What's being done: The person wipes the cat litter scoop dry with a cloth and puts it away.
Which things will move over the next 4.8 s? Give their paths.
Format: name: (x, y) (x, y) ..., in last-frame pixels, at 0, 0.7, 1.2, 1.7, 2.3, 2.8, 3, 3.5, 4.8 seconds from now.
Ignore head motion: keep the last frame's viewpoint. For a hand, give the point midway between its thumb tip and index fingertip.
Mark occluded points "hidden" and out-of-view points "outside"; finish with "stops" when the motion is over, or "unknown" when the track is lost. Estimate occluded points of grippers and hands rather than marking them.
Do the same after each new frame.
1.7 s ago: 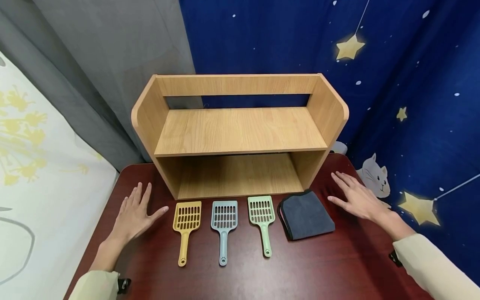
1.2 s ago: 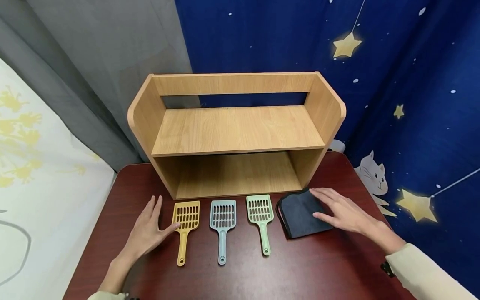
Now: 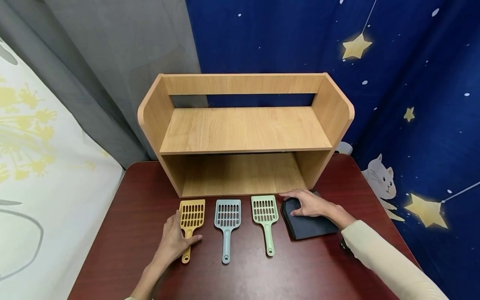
yellow litter scoop: (191, 222) (190, 221) (190, 221) (188, 216) (201, 202) (221, 197) (228, 195) (245, 191) (249, 193)
dark gray folded cloth: (309, 217) (312, 221) (315, 220) (321, 218) (307, 207) (292, 193) (288, 189) (272, 187) (273, 191)
left hand: (183, 225) (178, 226) (177, 232) (174, 228) (185, 210) (205, 204) (212, 201) (230, 195) (239, 196)
right hand: (282, 205) (285, 206) (294, 202) (306, 197) (304, 188) (292, 182) (283, 180) (260, 179) (250, 184)

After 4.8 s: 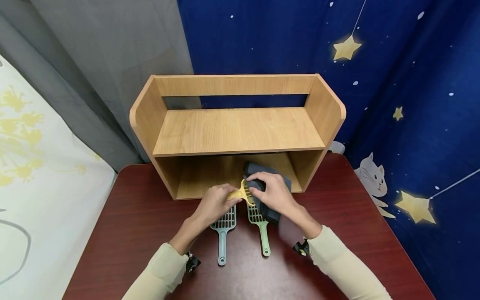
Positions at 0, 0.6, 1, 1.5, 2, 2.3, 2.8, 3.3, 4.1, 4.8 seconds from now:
yellow litter scoop: (245, 193) (247, 195) (247, 194) (244, 194) (242, 201) (247, 204) (256, 210) (244, 209) (250, 211) (240, 200)
dark gray folded cloth: (268, 191) (270, 192) (273, 191) (265, 190) (283, 189) (275, 188) (251, 190) (267, 192) (250, 191) (272, 196)
left hand: (235, 197) (236, 198) (235, 198) (232, 198) (224, 205) (227, 208) (238, 214) (227, 212) (232, 212) (221, 206)
right hand: (245, 185) (251, 186) (254, 186) (253, 182) (276, 179) (270, 180) (250, 188) (264, 188) (247, 187) (270, 178)

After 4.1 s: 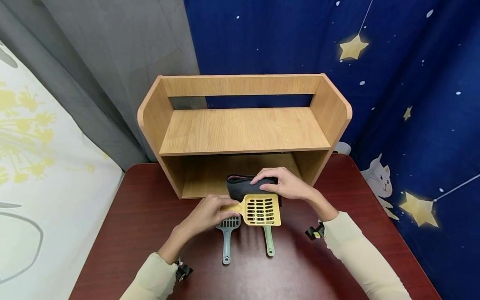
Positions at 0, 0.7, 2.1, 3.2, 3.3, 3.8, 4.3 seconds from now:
yellow litter scoop: (254, 210) (244, 199) (243, 193) (243, 191) (241, 192) (236, 191) (231, 188)
dark gray folded cloth: (254, 191) (276, 196) (273, 189) (268, 192) (273, 188) (278, 190) (275, 194)
left hand: (236, 212) (225, 205) (224, 201) (225, 198) (224, 199) (217, 199) (214, 196)
right hand: (251, 187) (274, 178) (276, 170) (269, 173) (274, 171) (280, 173) (276, 181)

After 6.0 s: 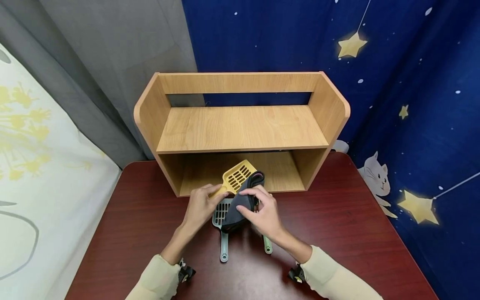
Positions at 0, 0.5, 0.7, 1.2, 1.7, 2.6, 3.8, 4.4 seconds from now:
yellow litter scoop: (234, 181) (232, 183) (232, 183) (232, 180) (229, 182) (200, 131) (192, 117) (193, 118)
dark gray folded cloth: (243, 203) (257, 191) (258, 189) (242, 204) (266, 193) (275, 200) (274, 202) (280, 195)
left hand: (221, 190) (218, 191) (216, 192) (217, 191) (211, 192) (186, 139) (185, 127) (178, 117)
right hand: (236, 202) (252, 188) (253, 187) (234, 202) (262, 189) (273, 195) (270, 195) (276, 189)

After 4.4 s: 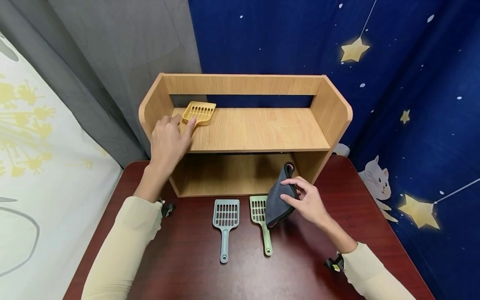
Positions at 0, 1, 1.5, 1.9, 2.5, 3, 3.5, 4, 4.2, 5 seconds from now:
blue litter scoop: (226, 222) (226, 222) (226, 222) (226, 222) (226, 222) (222, 219) (221, 219) (225, 219) (232, 217) (261, 217)
dark gray folded cloth: (281, 197) (293, 195) (298, 195) (298, 195) (298, 198) (299, 199) (298, 199) (291, 195) (290, 194) (263, 190)
left hand: (182, 117) (211, 185) (217, 209) (218, 218) (217, 222) (208, 224) (207, 227) (209, 223) (215, 220) (243, 214)
right hand: (277, 191) (288, 190) (292, 191) (291, 191) (293, 194) (293, 194) (293, 194) (292, 194) (289, 193) (262, 192)

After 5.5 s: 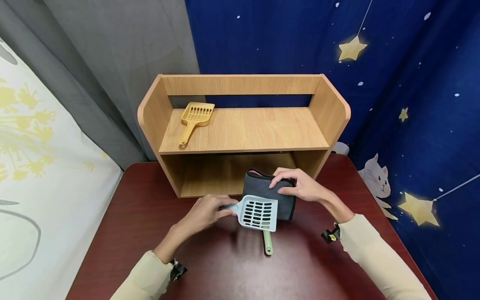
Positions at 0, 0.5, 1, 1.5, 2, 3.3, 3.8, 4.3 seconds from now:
blue litter scoop: (251, 212) (259, 213) (248, 211) (237, 198) (245, 193) (243, 193) (244, 193) (237, 195)
dark gray folded cloth: (270, 194) (257, 185) (266, 192) (275, 194) (262, 200) (265, 191) (251, 200) (278, 188)
left hand: (234, 210) (242, 211) (231, 210) (219, 202) (226, 199) (225, 200) (226, 198) (219, 200)
right hand: (269, 191) (257, 187) (266, 189) (272, 180) (266, 181) (269, 176) (260, 183) (284, 172)

